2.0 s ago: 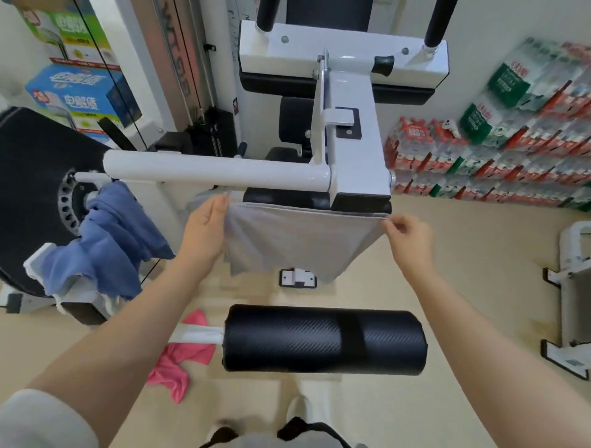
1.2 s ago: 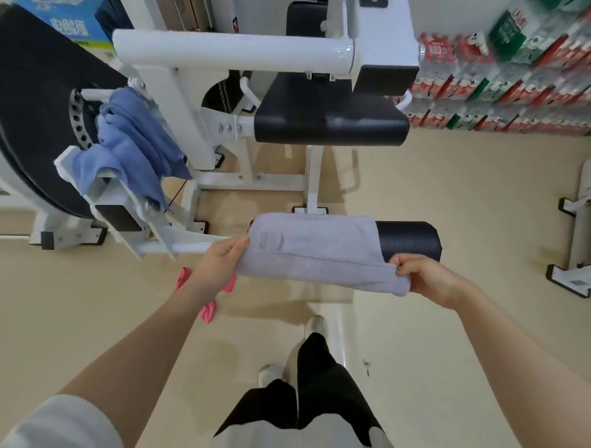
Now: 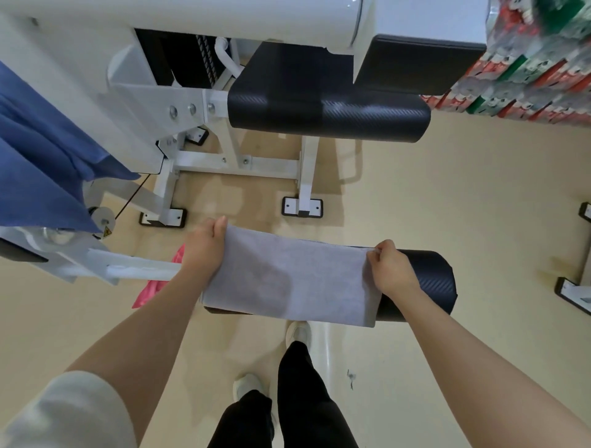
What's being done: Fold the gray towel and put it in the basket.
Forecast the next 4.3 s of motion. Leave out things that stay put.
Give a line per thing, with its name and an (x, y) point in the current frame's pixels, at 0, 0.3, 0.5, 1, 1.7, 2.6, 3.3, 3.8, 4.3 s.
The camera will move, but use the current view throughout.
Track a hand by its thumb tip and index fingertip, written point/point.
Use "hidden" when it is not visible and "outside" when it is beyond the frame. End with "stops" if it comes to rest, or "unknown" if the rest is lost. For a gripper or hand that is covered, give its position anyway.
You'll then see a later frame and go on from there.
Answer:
gray towel: (295, 277) (289, 281) (292, 284) (290, 287) (287, 278) (294, 282) (282, 283) (252, 270) (259, 274)
left hand: (221, 214)/(222, 236) (225, 249)/(227, 257) (225, 256)/(240, 254) (228, 260)/(239, 262) (212, 236)/(201, 235) (254, 316)/(233, 247) (303, 313)/(294, 247) (215, 237)/(236, 251) (262, 257)/(252, 262)
right hand: (375, 248)/(378, 252) (366, 264)/(368, 271) (378, 264)/(377, 272) (373, 269)/(374, 275) (375, 252)/(377, 255) (353, 297)/(379, 282) (329, 301)/(316, 270) (207, 281)/(238, 228) (282, 266)/(296, 241)

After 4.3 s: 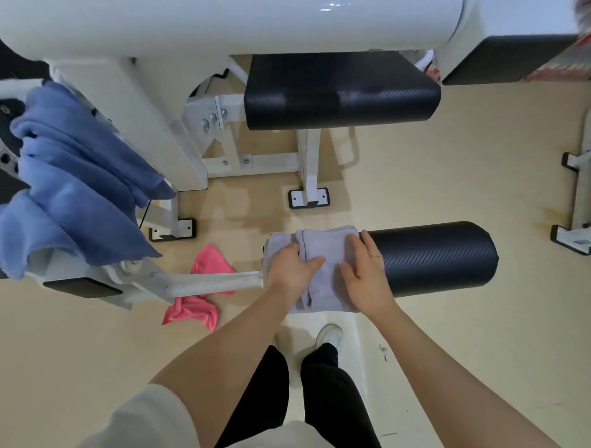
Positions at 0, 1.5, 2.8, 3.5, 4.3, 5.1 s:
gray towel: (320, 270) (303, 287) outside hidden hidden outside
left hand: (321, 253)/(309, 260) (278, 306)/(259, 252) outside unknown
right hand: (343, 259)/(349, 233) (320, 287)/(321, 278) unknown

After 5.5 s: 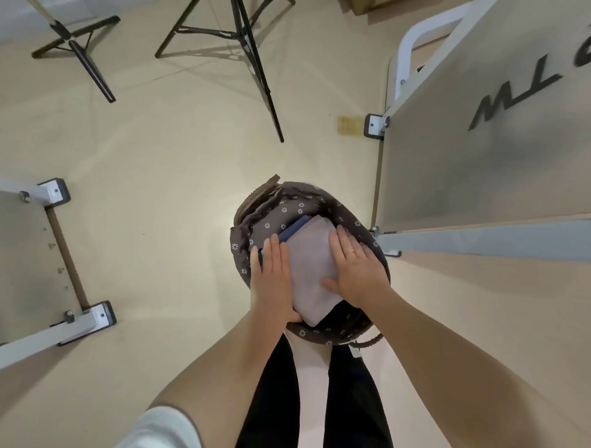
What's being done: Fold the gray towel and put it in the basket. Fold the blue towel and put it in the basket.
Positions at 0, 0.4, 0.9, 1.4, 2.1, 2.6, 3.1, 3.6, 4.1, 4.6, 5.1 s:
gray towel: (311, 268) (322, 273) (322, 273) hidden hidden hidden hidden hidden hidden hidden hidden
left hand: (306, 306)/(280, 239) (305, 305)/(304, 264) outside outside outside outside outside unknown
right hand: (323, 272)/(334, 230) (437, 315)/(420, 282) outside outside outside outside unknown

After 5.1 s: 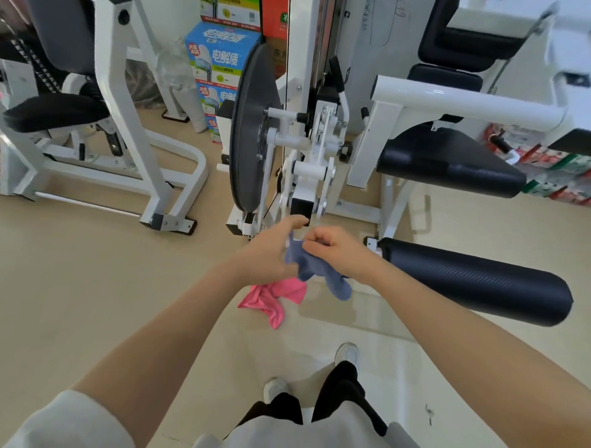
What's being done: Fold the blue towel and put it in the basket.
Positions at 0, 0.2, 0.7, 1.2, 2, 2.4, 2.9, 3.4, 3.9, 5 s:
blue towel: (316, 266) (318, 266) (290, 255) (331, 281) (405, 284) (415, 273) (421, 266) (416, 259) (427, 275) (438, 282)
left hand: (300, 261)/(308, 228) (311, 243)/(307, 241) (241, 200)/(253, 205) (346, 239)/(351, 239) (414, 227)/(433, 217) (446, 229)/(443, 234) (441, 210)/(445, 224) (460, 215)/(475, 216) (459, 218)/(477, 222) (476, 222)/(487, 225)
right hand: (304, 241)/(308, 256) (304, 229)/(310, 241) (333, 250)/(340, 265) (343, 237)/(349, 243) (429, 224)/(414, 210) (456, 230)/(450, 241) (475, 217)/(467, 212) (474, 227)/(472, 225) (470, 223)/(467, 227) (487, 232)/(482, 222)

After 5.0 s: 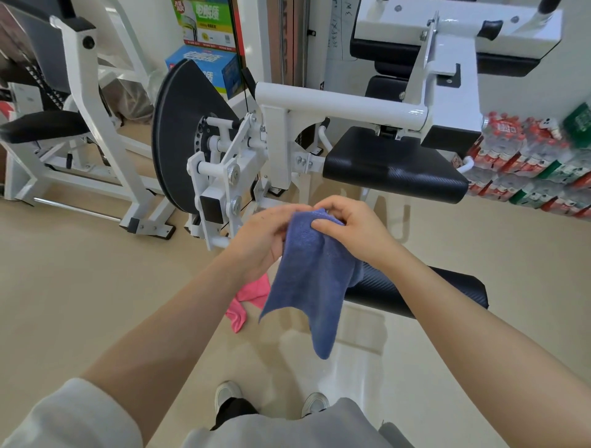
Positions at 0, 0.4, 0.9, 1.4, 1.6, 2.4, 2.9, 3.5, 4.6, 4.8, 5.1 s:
blue towel: (314, 275) (316, 274) (338, 276) (333, 258) (326, 257) (359, 250) (386, 211) (391, 256) (372, 262) stops
left hand: (298, 210)/(317, 213) (308, 217)/(317, 219) (320, 213)/(338, 216) (307, 187)/(323, 190) (290, 178)/(304, 181) (292, 192)/(303, 200) (327, 150)/(338, 154) (329, 226)/(332, 235) (324, 221)/(324, 229) (326, 220)/(324, 227) (327, 234)/(323, 244)
right hand: (311, 219)/(309, 210) (315, 227)/(311, 231) (327, 212)/(336, 221) (353, 235)/(356, 264) (372, 288)/(387, 291) (450, 235)/(451, 246) (476, 184)/(477, 173) (469, 282)/(456, 281) (439, 255)/(429, 255) (435, 250)/(437, 247) (437, 266)/(436, 272)

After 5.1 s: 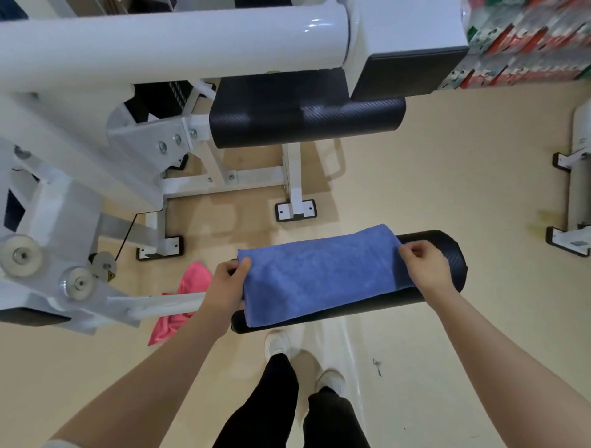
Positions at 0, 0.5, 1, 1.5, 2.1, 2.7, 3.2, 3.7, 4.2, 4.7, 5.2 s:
blue towel: (323, 276) (332, 293) (331, 290) (330, 283) (333, 284) (329, 283) (335, 286) (326, 289) (292, 299) stops
left hand: (249, 258)/(249, 274) (260, 319)/(252, 325) (264, 278)/(260, 283) (253, 262)/(249, 268) (331, 307)/(323, 278) (309, 337)/(293, 272) (345, 305)/(334, 253) (331, 297)/(330, 269) (251, 259)/(268, 269) (256, 263)/(252, 248) (264, 290)/(248, 288)
right hand: (402, 244)/(401, 248) (417, 282)/(418, 287) (408, 251)/(407, 262) (399, 230)/(398, 235) (329, 285)/(330, 253) (394, 281)/(417, 254) (398, 277)/(392, 271) (355, 283)/(338, 271) (263, 316)/(257, 285) (305, 287)/(302, 251) (316, 253)/(316, 248)

